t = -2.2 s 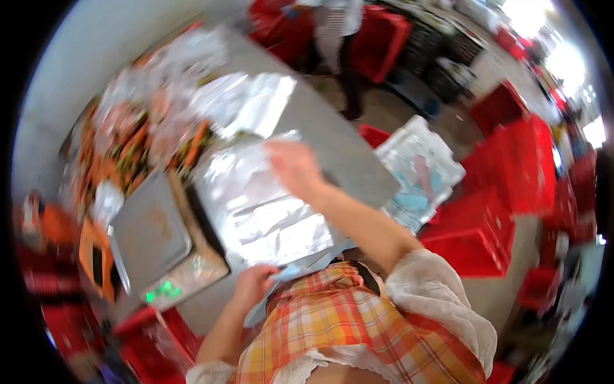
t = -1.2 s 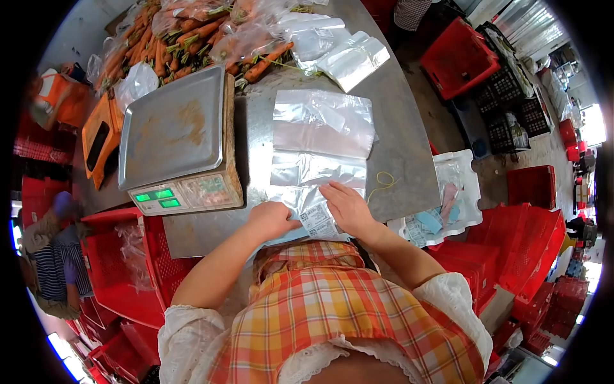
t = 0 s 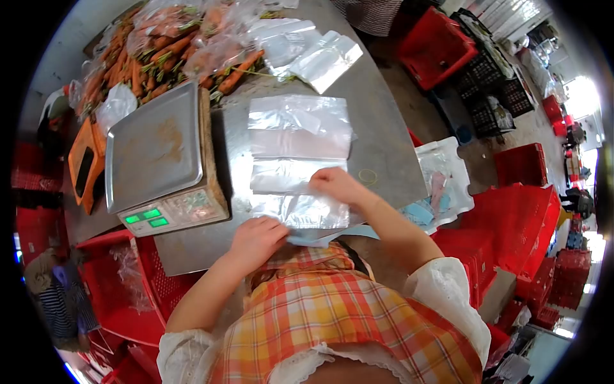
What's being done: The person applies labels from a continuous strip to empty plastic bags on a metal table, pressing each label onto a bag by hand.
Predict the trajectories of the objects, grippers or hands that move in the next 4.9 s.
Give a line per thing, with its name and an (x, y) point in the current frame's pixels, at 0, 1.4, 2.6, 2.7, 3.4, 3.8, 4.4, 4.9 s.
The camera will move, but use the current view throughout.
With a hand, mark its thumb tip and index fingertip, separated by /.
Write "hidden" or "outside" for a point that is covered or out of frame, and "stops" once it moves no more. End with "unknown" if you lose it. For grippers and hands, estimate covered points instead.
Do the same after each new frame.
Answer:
long label strip with blue backing: (309, 240) (309, 223) (329, 252) (331, 251) (342, 249) (359, 248) (352, 250) (421, 284)
clear plastic bag: hidden (298, 157) (310, 147) (310, 147) hidden hidden hidden hidden
clear plastic bag: hidden hidden (290, 203) (290, 203) (304, 123) stops
left hand: (283, 239)/(284, 232) (292, 217)/(290, 214) (300, 261)/(303, 255) (303, 264)/(307, 259) (317, 253)/(317, 248) (319, 253)/(324, 248) (365, 254)/(377, 257) (387, 276)/(382, 271)
right hand: (311, 185)/(311, 186) (320, 171)/(319, 177) (314, 214)/(317, 208) (314, 213)/(317, 206) (305, 159)/(303, 138) (349, 196)/(339, 199) (369, 274)/(362, 281) (372, 280)/(380, 266)

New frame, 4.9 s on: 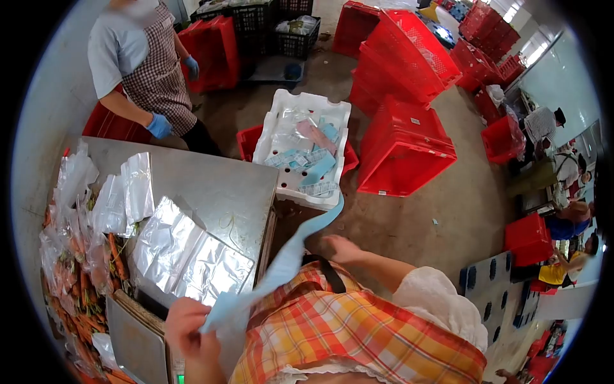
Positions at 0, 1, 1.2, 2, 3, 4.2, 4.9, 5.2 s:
long label strip with blue backing: (269, 280) (155, 374) (150, 370) (189, 354) (226, 320) (239, 324) (241, 320) (250, 331)
right hand: (331, 258)/(325, 242) (373, 240)/(376, 233) (387, 254)/(388, 248) (325, 172)/(327, 176) (219, 309)/(222, 304) (233, 290)/(225, 289) (226, 290)/(224, 285) (229, 294)/(223, 289)

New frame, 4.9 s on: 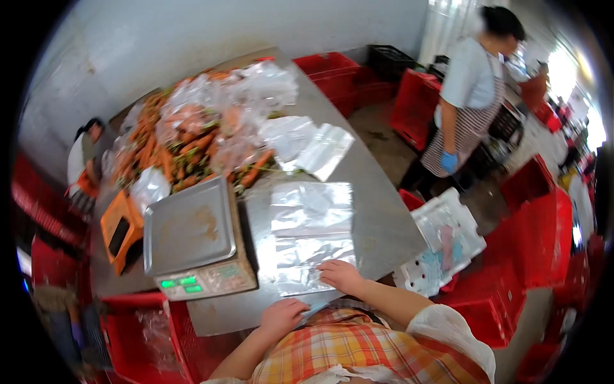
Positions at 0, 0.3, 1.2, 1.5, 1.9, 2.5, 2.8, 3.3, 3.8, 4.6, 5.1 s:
long label strip with blue backing: (312, 309) (307, 321) (296, 318) (302, 311) (312, 310) (315, 296) (321, 290) (319, 289) (305, 312) (316, 310) (270, 321)
clear plastic bag: (311, 263) (311, 263) (289, 231) (302, 218) (304, 208) (309, 211) (309, 211) (309, 211) (309, 211) hidden hidden
clear plastic bag: hidden hidden (316, 257) (316, 257) (316, 257) (316, 257) (316, 257) (316, 257) (316, 257) (309, 239) (315, 221)
left hand: (302, 315)/(306, 309) (299, 326)/(301, 319) (292, 323)/(291, 318) (294, 300)/(295, 296) (311, 290)/(313, 284) (302, 284)/(301, 282) (310, 280)/(307, 281) (308, 274)/(305, 276) (299, 317)/(294, 315) (312, 303)/(312, 301) (303, 303)/(304, 299)
right hand: (322, 281)/(324, 277) (322, 286)/(323, 279) (309, 231)/(304, 228) (316, 250)/(315, 243) (306, 225)/(296, 208) (314, 272)/(312, 276) (323, 272)/(322, 269) (329, 278)/(318, 273) (325, 285)/(321, 278) (320, 236)/(326, 234) (333, 223)/(337, 217)

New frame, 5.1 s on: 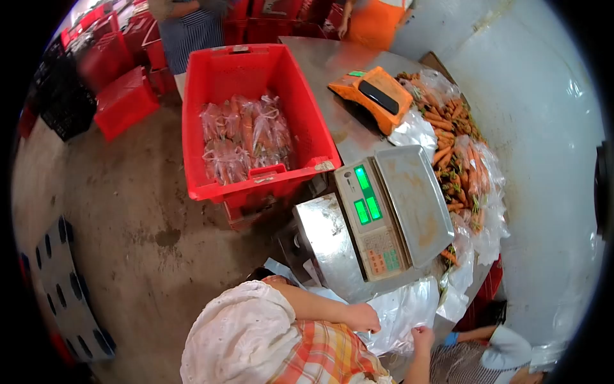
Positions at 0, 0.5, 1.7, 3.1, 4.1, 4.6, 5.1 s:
long label strip with blue backing: (331, 296) (366, 336) (355, 340) (380, 334) (376, 334) (364, 339) (378, 336)
clear plastic bag: (408, 312) (421, 311) (428, 313) hidden hidden hidden hidden
clear plastic bag: hidden hidden hidden (403, 326) (427, 323) (416, 318) hidden
clear plastic bag: hidden hidden hidden hidden (413, 340) (413, 340) (436, 328)
left hand: (368, 332)/(370, 331) (371, 327)/(373, 326) (357, 337)/(357, 332) (386, 318)/(380, 314) (388, 318)/(383, 313) (366, 332)/(363, 324) (391, 320)/(387, 317)
right hand: (413, 330)/(416, 332) (407, 331)/(411, 325) (374, 339)/(379, 335) (397, 340)/(395, 334) (433, 347)/(439, 341) (373, 340)/(377, 335) (436, 351)/(442, 346)

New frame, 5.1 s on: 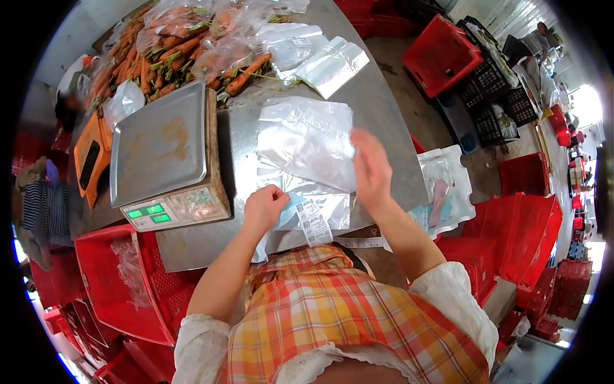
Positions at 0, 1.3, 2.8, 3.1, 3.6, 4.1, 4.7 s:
long label strip with blue backing: (307, 217) (281, 244) (300, 235) (304, 220) (294, 259) (308, 213) (289, 244)
clear plastic bag: hidden (296, 202) (305, 140) (309, 140) (309, 140) hidden hidden
clear plastic bag: hidden hidden (295, 200) (295, 200) (295, 200) (307, 147) (306, 129)
left hand: (287, 197)/(283, 199) (283, 233)/(273, 241) (290, 229)/(289, 221) (289, 201)/(282, 206) (279, 254)/(276, 252) (291, 196)/(280, 205) (271, 251)/(268, 247)
right hand: (355, 153)/(351, 140) (311, 207)/(309, 201) (349, 132)/(346, 124) (313, 214)/(305, 202) (310, 218)/(309, 213) (345, 172)/(337, 163) (316, 216)/(316, 214)

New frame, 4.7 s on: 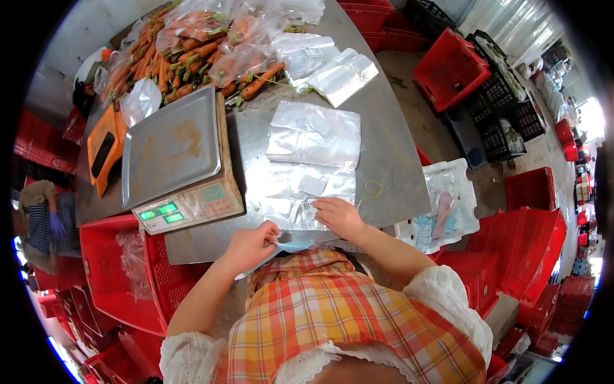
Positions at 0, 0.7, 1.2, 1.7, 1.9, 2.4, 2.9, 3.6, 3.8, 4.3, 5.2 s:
long label strip with blue backing: (293, 242) (312, 215) (311, 221) (317, 217) (312, 220) (303, 245) (315, 215) (314, 233) (315, 217) (318, 215) (305, 239)
clear plastic bag: hidden hidden hidden hidden hidden hidden (311, 186) (311, 173) (317, 139) (319, 130) hidden
clear plastic bag: hidden hidden hidden hidden hidden hidden hidden hidden (312, 187) (312, 168) (316, 136)
left hand: (275, 247)/(272, 244) (295, 197)/(288, 199) (296, 217)/(296, 211) (308, 207)/(299, 212) (305, 207)/(299, 213) (291, 254)/(285, 251) (298, 198)/(290, 202) (293, 226)/(290, 222) (293, 197)/(287, 201) (298, 197)/(291, 198) (281, 238)/(277, 232)
right hand: (320, 218)/(321, 215) (331, 201)/(324, 194) (328, 209)/(323, 199) (335, 205)/(330, 192) (324, 218)/(315, 206) (320, 220)/(317, 212) (327, 206)/(319, 197) (338, 173)/(339, 172) (353, 176)/(347, 165) (322, 197)/(316, 192) (324, 219)/(321, 208)

